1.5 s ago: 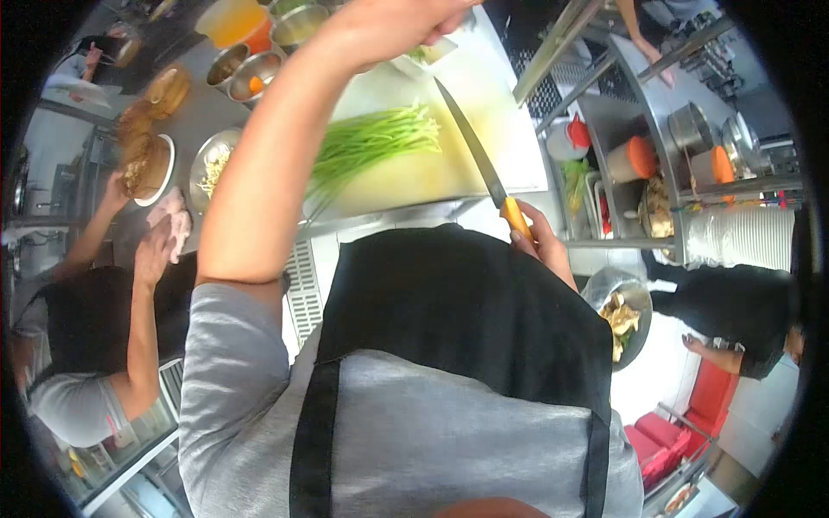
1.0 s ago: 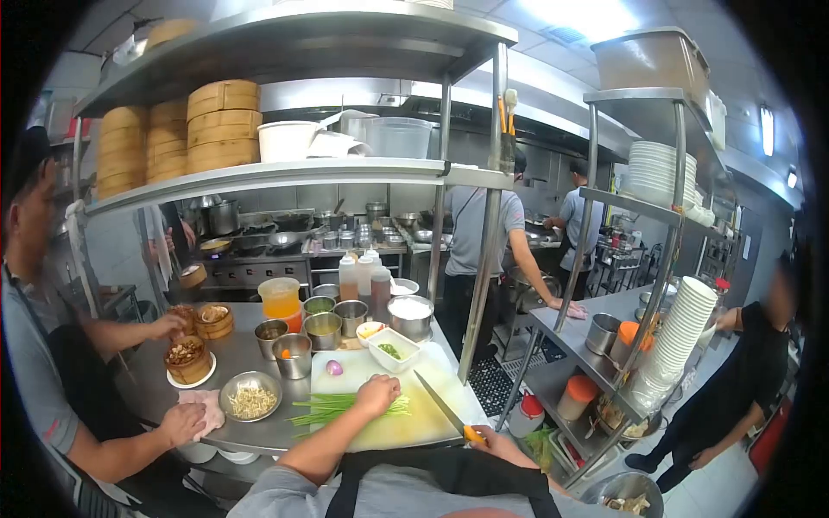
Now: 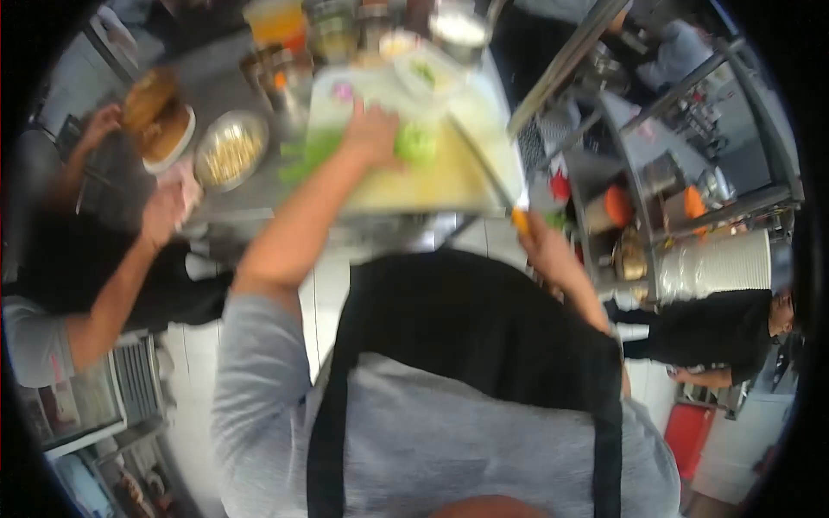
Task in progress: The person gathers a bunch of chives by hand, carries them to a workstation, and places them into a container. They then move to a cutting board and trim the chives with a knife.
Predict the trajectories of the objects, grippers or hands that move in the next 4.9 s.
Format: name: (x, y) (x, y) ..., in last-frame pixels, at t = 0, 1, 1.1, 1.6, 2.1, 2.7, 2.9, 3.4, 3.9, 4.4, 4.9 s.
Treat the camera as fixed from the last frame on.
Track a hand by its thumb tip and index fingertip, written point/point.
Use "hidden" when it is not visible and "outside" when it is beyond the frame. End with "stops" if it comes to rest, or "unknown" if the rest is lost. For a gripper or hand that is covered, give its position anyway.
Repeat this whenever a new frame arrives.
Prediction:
yellow-handled kitchen knife: (494, 179) (454, 179) (451, 180) (449, 179) (462, 183) (474, 178) (474, 177) (474, 176) (465, 173) (458, 173) (448, 169)
bunch of green chives: (356, 146) (356, 144) (358, 147) (367, 150) (367, 150) (362, 138) (361, 140) (370, 131) (372, 114) (360, 137) (362, 141)
left hand: (402, 171)/(393, 120) (411, 136)/(408, 114) (408, 142)/(406, 127) (380, 103)/(379, 100) (404, 112)/(403, 111) (421, 155)/(426, 143) (420, 154)/(425, 143) (426, 125)/(433, 115) (425, 54)/(429, 53) (410, 157)/(411, 119) (414, 153)/(418, 127)
right hand: (521, 237)/(525, 216) (462, 241)/(474, 212) (458, 241)/(472, 212) (453, 243)/(467, 215) (480, 245)/(485, 215) (503, 245)/(505, 207) (503, 245)/(505, 207) (501, 241)/(502, 208) (490, 243)/(494, 209) (469, 244)/(478, 206) (460, 236)/(470, 200)

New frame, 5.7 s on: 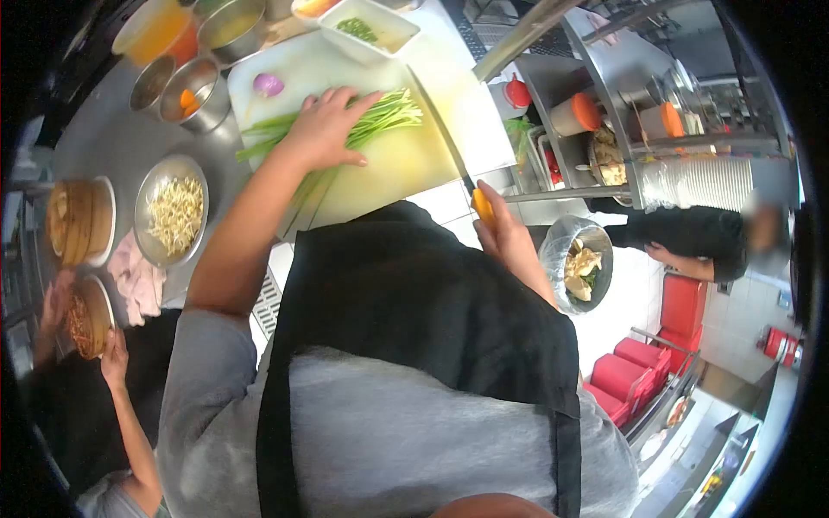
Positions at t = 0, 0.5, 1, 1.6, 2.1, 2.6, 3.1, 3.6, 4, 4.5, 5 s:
yellow-handled kitchen knife: (453, 150) (479, 160) (516, 163) (518, 144) (516, 138) (514, 142) (509, 142) (471, 147) (438, 159) (437, 161) (452, 168)
bunch of green chives: (332, 127) (353, 121) (353, 121) (353, 121) (353, 121) (353, 121) (353, 121) (330, 130) (345, 129) stops
white rectangular plastic container: (369, 31) (379, 29) (409, 15) (410, 27) stops
small white spoon: hidden hidden hidden hidden (400, 9) (375, 13) (387, 14) (379, 25) hidden hidden hidden
left hand: (358, 150)/(382, 91) (360, 55)/(381, 26) (419, 32)/(423, 19) (417, 32)/(429, 28) (400, 1)/outside (370, 2)/(376, 1) (390, 31)/(404, 9) (379, 114)/(362, 82) (371, 99)/(365, 94) (375, 90)/(371, 89) (393, 83)/(388, 83)
right hand: (478, 226)/(485, 184) (496, 238)/(507, 196) (529, 234)/(536, 196) (554, 213)/(555, 177) (554, 206)/(553, 172) (551, 208)/(551, 173) (545, 215)/(547, 177) (496, 225)/(503, 185) (457, 239)/(467, 200) (451, 238)/(463, 201) (457, 238)/(471, 203)

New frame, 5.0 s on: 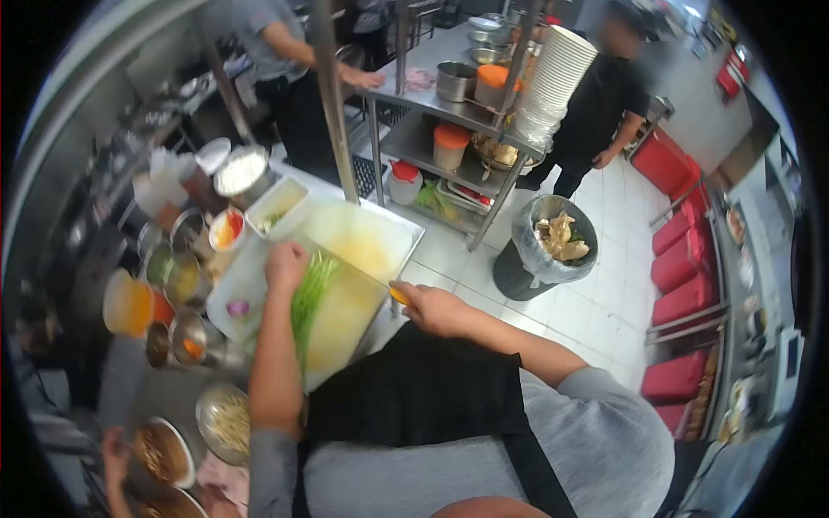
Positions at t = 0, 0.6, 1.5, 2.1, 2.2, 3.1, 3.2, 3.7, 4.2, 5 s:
yellow-handled kitchen knife: (367, 276) (374, 283) (376, 282) (368, 286) (362, 279) (353, 286) (348, 294) (364, 277) (363, 271) (377, 261)
bunch of green chives: (307, 300) (293, 303) (290, 298) (285, 327) (286, 328) (291, 330) (291, 333) (287, 330) (293, 334) (285, 334)
left hand: (303, 254)/(301, 255) (328, 315)/(295, 269) (320, 296)/(305, 279) (315, 303)/(302, 289) (314, 301)/(300, 287) (305, 287)/(301, 290) (304, 288)/(299, 292) (312, 287)/(308, 290) (331, 301)/(328, 288) (347, 257)/(346, 254)
right hand: (406, 312)/(396, 285) (410, 316)/(401, 291) (405, 320)/(397, 293) (405, 317)/(390, 289) (399, 310)/(384, 283) (383, 307)/(357, 273) (381, 314)/(354, 280) (385, 288)/(360, 263) (404, 292)/(374, 273) (414, 285)/(385, 267)

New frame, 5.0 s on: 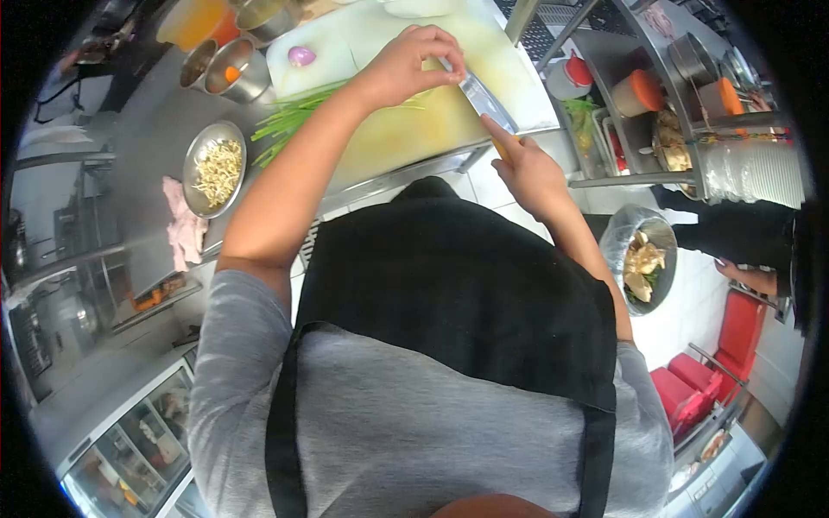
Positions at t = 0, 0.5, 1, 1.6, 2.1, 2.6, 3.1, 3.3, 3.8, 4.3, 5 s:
yellow-handled kitchen knife: (486, 106) (498, 93) (498, 87) (455, 87) (410, 99) (390, 75) (390, 97) (389, 84) (388, 82) (395, 80) (393, 89)
left hand: (454, 73)/(455, 69) (393, 53)/(394, 46) (391, 97)/(390, 49) (382, 90)/(377, 61) (380, 64)/(374, 63) stops
right hand: (501, 165)/(488, 120) (525, 159)/(508, 116) (532, 156)/(514, 113) (485, 143)/(481, 103) (432, 143)/(431, 102) (413, 103)/(405, 67) (412, 140)/(412, 102) (410, 124)/(410, 89) (408, 121)/(406, 83) (411, 116)/(410, 78) (406, 133)/(414, 91)

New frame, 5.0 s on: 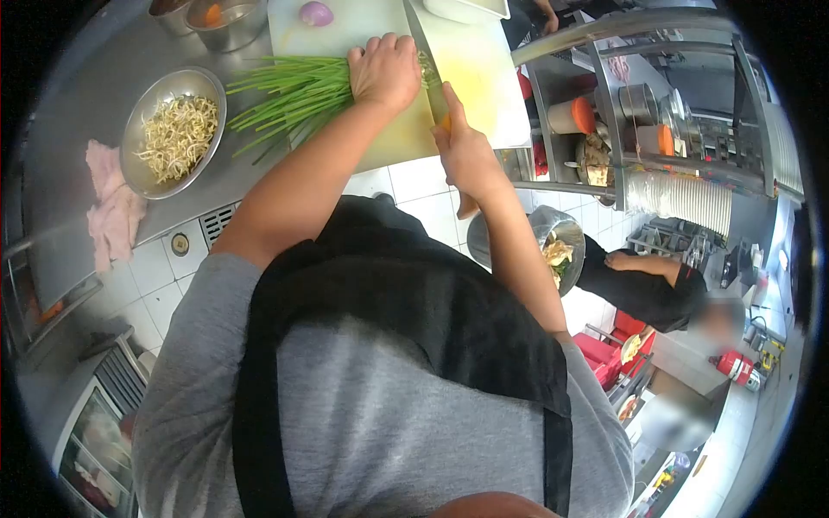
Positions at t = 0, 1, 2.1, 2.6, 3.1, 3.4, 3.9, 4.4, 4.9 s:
bunch of green chives: (329, 83) (329, 84) (327, 82) (326, 84) (345, 76) (336, 74) (359, 80) (335, 76) (370, 81)
left hand: (413, 59)/(407, 53) (412, 57)/(408, 51) (417, 65)/(417, 60) (416, 66)/(408, 52) (406, 49)/(407, 41) (423, 68)/(410, 60) (444, 45)/(433, 43) (428, 69)/(417, 59) outside

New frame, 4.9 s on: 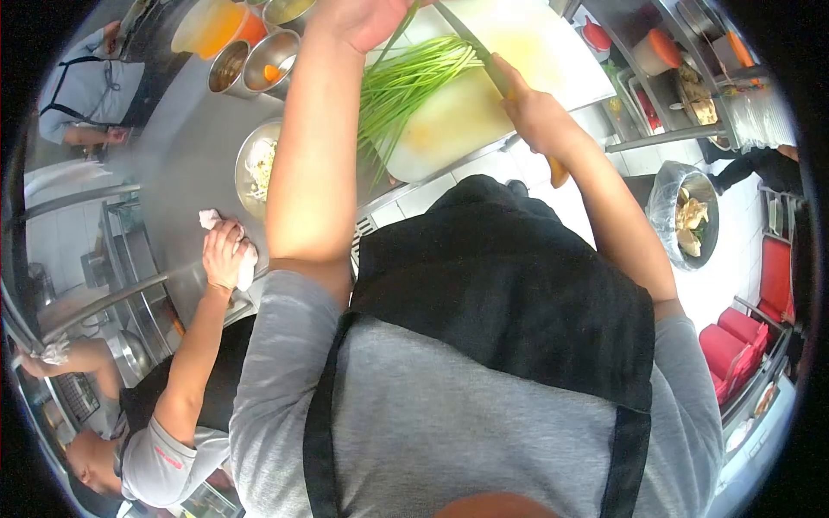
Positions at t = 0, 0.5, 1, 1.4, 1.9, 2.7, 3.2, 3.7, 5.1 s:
yellow-handled kitchen knife: (494, 67) (489, 62) (488, 66) (478, 58) (475, 61) (481, 64) (485, 68) hidden (481, 70)
bunch of green chives: (402, 80) (402, 80) (402, 80) (390, 92) (394, 91) (386, 90) (400, 85) (388, 89) (392, 88)
left hand: outside outside (415, 33)/(440, 11) (403, 52)/(421, 35) (318, 62)/(309, 53) (464, 53)/(459, 41) outside (452, 76)/(439, 22) (417, 9)/(413, 4)

